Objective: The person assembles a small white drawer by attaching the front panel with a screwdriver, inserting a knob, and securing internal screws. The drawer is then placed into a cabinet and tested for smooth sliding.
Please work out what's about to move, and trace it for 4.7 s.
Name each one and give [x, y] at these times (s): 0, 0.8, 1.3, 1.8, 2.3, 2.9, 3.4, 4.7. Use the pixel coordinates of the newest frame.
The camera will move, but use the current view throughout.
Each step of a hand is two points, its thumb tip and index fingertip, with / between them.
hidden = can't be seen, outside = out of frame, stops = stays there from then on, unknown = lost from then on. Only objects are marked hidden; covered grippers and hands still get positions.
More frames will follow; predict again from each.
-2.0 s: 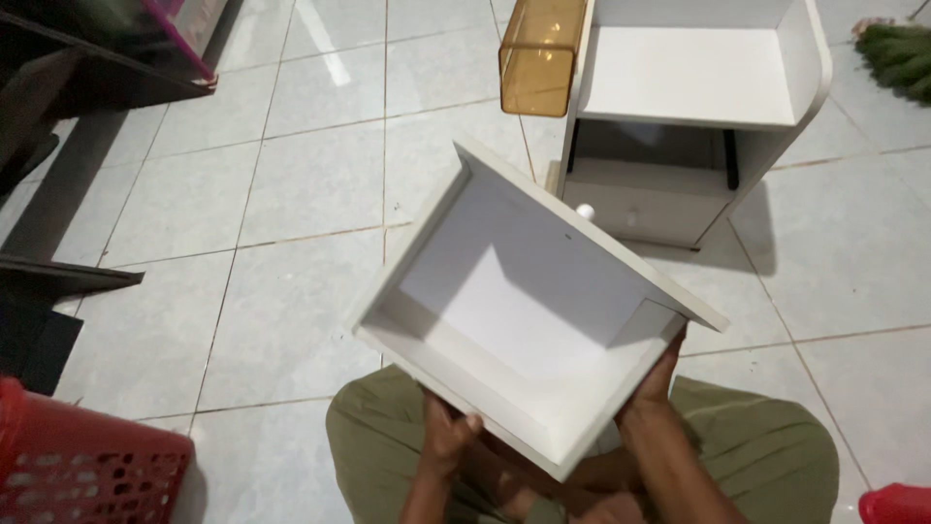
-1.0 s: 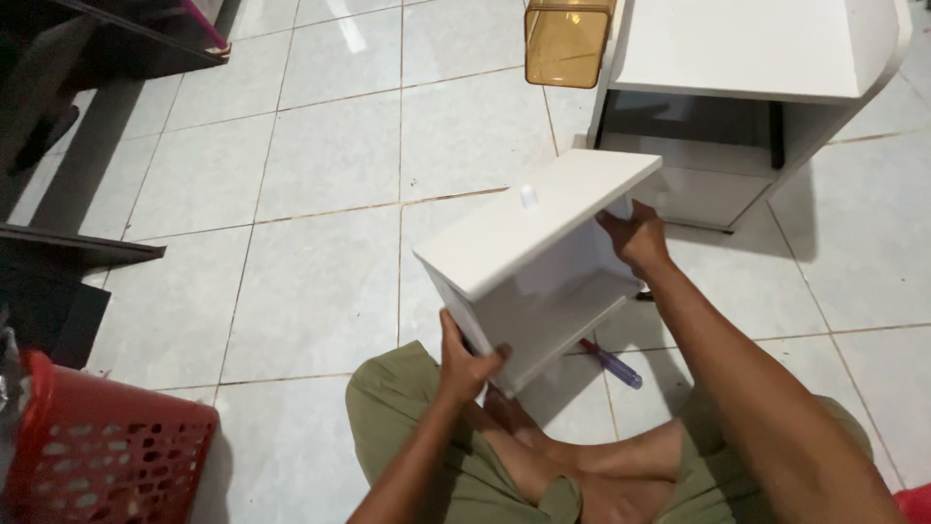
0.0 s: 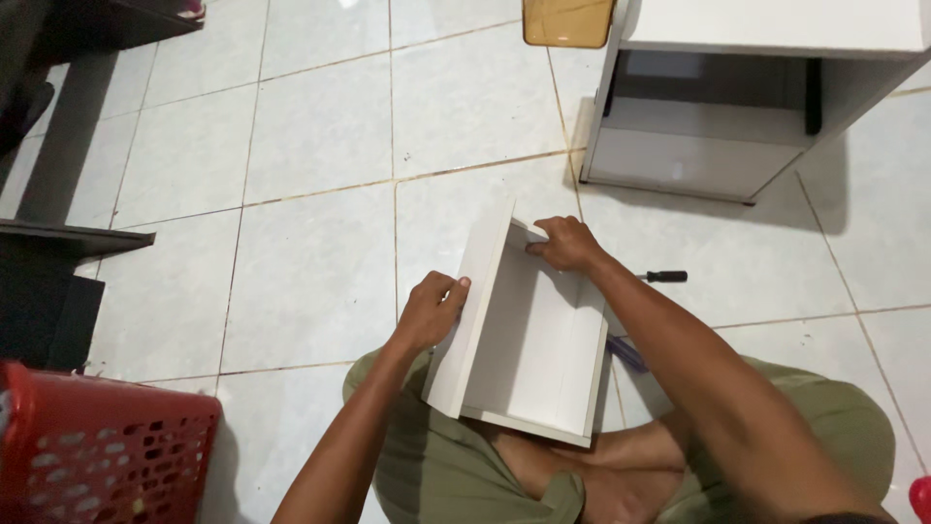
red and purple handled screwdriver: [620, 348] [619, 337] [626, 284] [545, 304] stops
right hand: [526, 251]/[532, 235] [617, 362]/[618, 339] [621, 316]/[610, 303] [547, 321]/[545, 316] stops

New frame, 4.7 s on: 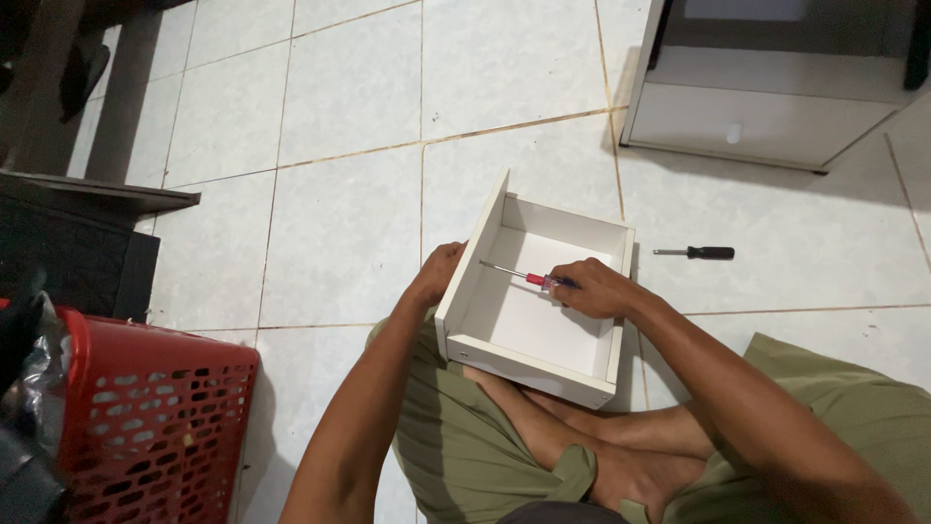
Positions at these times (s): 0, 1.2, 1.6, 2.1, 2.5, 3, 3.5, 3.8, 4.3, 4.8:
white drawer with knob: [534, 297] [536, 296] [535, 297] [535, 297] [534, 294] [540, 289] [540, 289] [535, 290] [525, 298] [548, 265]
red and purple handled screwdriver: [540, 279] [540, 280] [540, 278] [537, 279] [536, 278] [543, 280] [545, 279] [558, 275] [540, 264] [631, 205]
left hand: [471, 241]/[474, 265] [471, 239]/[476, 263] [471, 239]/[475, 264] [472, 242]/[472, 264] [470, 239]/[469, 258] [469, 245]/[479, 249] [471, 245]/[479, 251] [471, 246]/[476, 249] [485, 242]/[476, 251] [504, 272]/[480, 248]
right hand: [555, 288]/[553, 290] [556, 289]/[554, 291] [556, 289]/[554, 291] [543, 286]/[554, 294] [545, 295]/[556, 286] [545, 296]/[554, 293] [547, 295]/[557, 293] [570, 290]/[575, 282] [514, 303]/[531, 263] [613, 250]/[586, 218]

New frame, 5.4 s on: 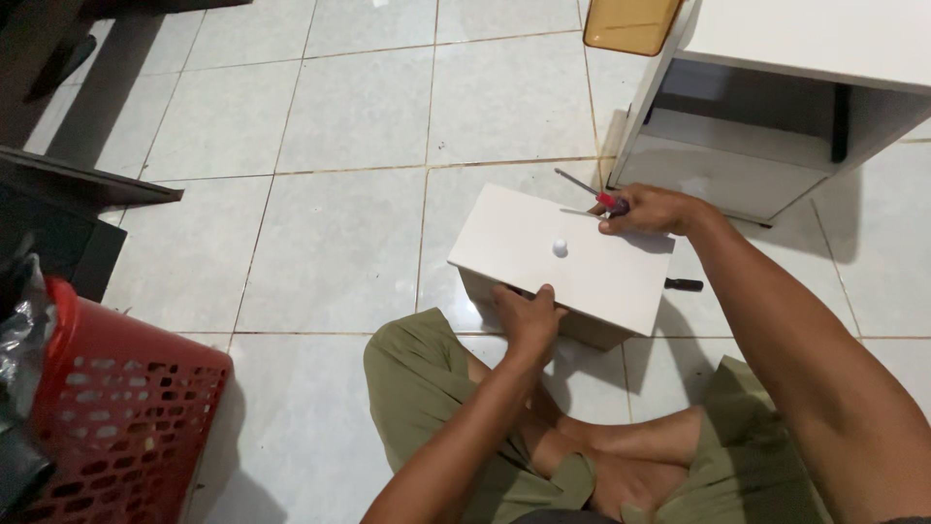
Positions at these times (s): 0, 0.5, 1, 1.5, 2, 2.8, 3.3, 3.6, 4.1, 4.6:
white drawer with knob: [560, 266] [564, 242] [555, 228] [526, 217] [530, 213] [530, 213] [530, 214] [529, 213] [529, 214] [521, 220]
red and purple handled screwdriver: [608, 201] [682, 181] [662, 199] [628, 170] [622, 165] [622, 162] [623, 160] [623, 160] [624, 158] [621, 148]
left hand: [550, 286]/[520, 282] [566, 253]/[539, 253] [557, 215]/[526, 223] [522, 215]/[509, 233] [517, 184]/[505, 169] [523, 175]/[519, 167] [503, 141]/[506, 144] [523, 166]/[521, 164] [473, 137]/[451, 132] [409, 163]/[445, 171]
right hand: [600, 232]/[593, 219] [652, 193]/[664, 191] [633, 204]/[641, 192] [601, 184]/[604, 176] [599, 180]/[605, 176] [598, 177]/[605, 172] [599, 177]/[605, 170] [600, 176]/[605, 171] [600, 175]/[606, 170] [603, 154]/[603, 159]

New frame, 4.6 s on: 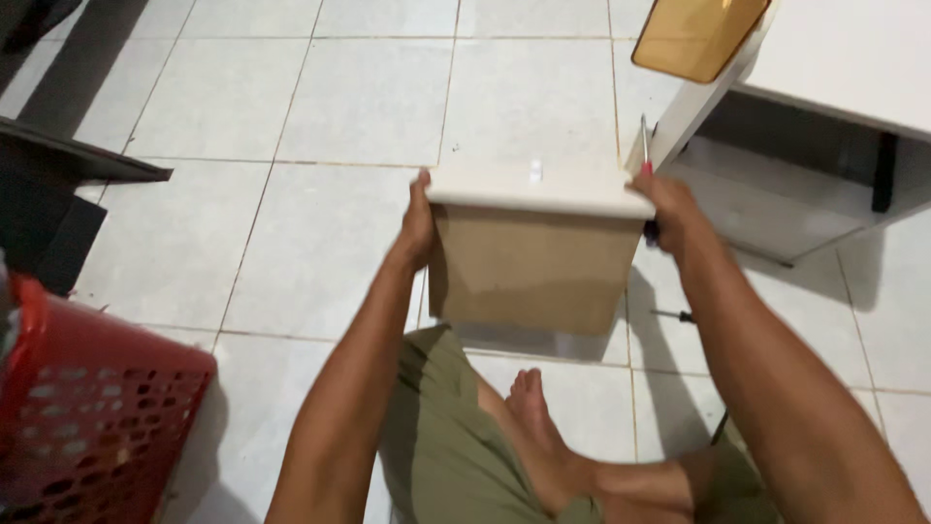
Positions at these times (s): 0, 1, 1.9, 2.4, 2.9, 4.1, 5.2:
white drawer with knob: [535, 240] [525, 204] [591, 251] [594, 303] [555, 310] [564, 316] [562, 317]
red and purple handled screwdriver: [647, 175] [720, 164] [902, 367] [714, 326] [645, 351] [640, 366] [573, 298]
left hand: [423, 170]/[458, 179] [354, 155]/[403, 139] [457, 220]/[511, 211] [488, 227]/[530, 246] [496, 270]/[491, 267] [534, 238]/[521, 260] [522, 263]/[516, 269]
right hand: [629, 179]/[626, 183] [663, 182]/[665, 183] [787, 348]/[822, 324] [671, 339]/[664, 333] [605, 352]/[607, 348] [607, 354]/[606, 362] [581, 317]/[584, 313]

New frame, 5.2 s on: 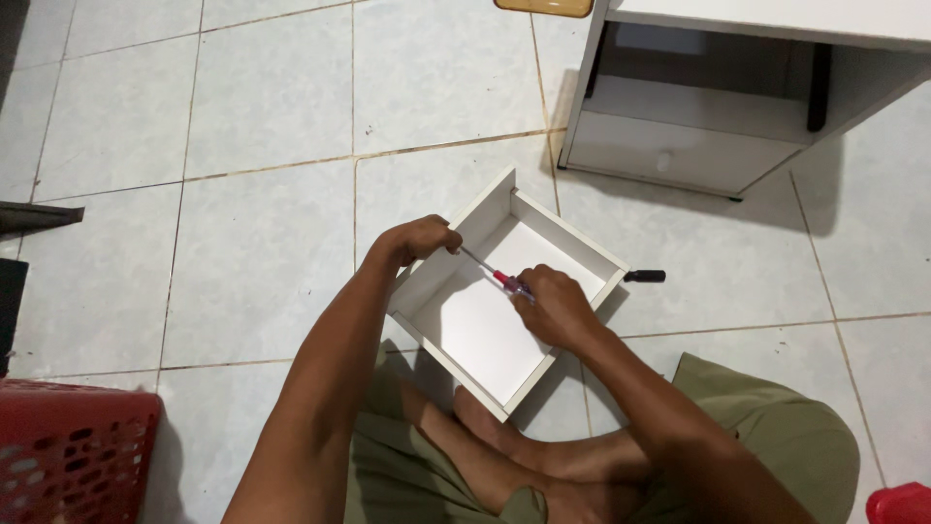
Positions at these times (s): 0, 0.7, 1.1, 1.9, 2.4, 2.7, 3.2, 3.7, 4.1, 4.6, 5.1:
left hand: [453, 247]/[452, 252] [451, 248]/[449, 250] [451, 249]/[450, 252] [451, 250]/[450, 250] [456, 249]/[452, 247] [444, 243]/[449, 247] [444, 248]/[451, 246] [445, 247]/[453, 244] [455, 246]/[455, 249] [466, 247]/[461, 243] [474, 238]/[468, 260]
right hand: [515, 299]/[520, 293] [512, 306]/[520, 300] [512, 305]/[520, 302] [508, 308]/[512, 296] [505, 298]/[512, 303] [505, 297]/[512, 296] [500, 289]/[507, 300] [501, 292]/[502, 290] [510, 295]/[516, 284] [507, 286]/[511, 271] [510, 274]/[509, 278]

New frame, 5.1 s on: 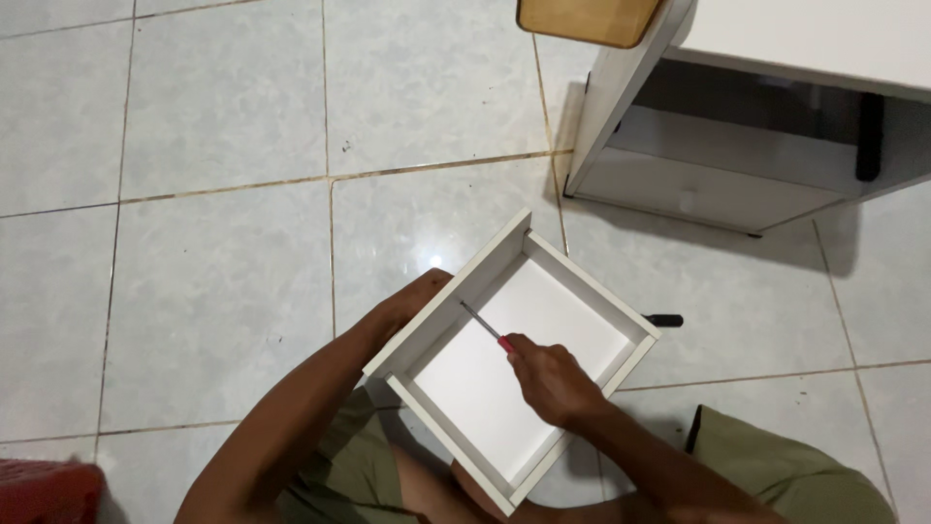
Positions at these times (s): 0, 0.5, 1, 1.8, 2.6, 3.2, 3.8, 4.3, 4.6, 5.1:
white drawer with knob: [511, 360] [518, 365] [525, 372] [511, 387] [483, 394] [387, 226] [389, 297] [468, 346] [452, 318] [410, 267]
red and purple handled screwdriver: [506, 345] [513, 345] [521, 349] [587, 334] [533, 227] [799, 279] [703, 339] [656, 320] [620, 333] [506, 299]
left hand: [463, 286]/[457, 309] [472, 281]/[469, 310] [479, 284]/[467, 314] [438, 327]/[455, 330] [432, 425]/[443, 406] [330, 223]/[341, 213] [327, 327]/[341, 299] [401, 421]/[407, 381] [419, 358]/[423, 346] [324, 291]/[346, 288]
right hand: [514, 355]/[511, 353] [513, 356]/[506, 342] [526, 350]/[515, 358] [553, 373]/[562, 336] [508, 286]/[520, 258] [739, 287]/[743, 279] [678, 321]/[646, 310] [607, 337]/[612, 299] [571, 356]/[576, 320] [475, 319]/[478, 296]

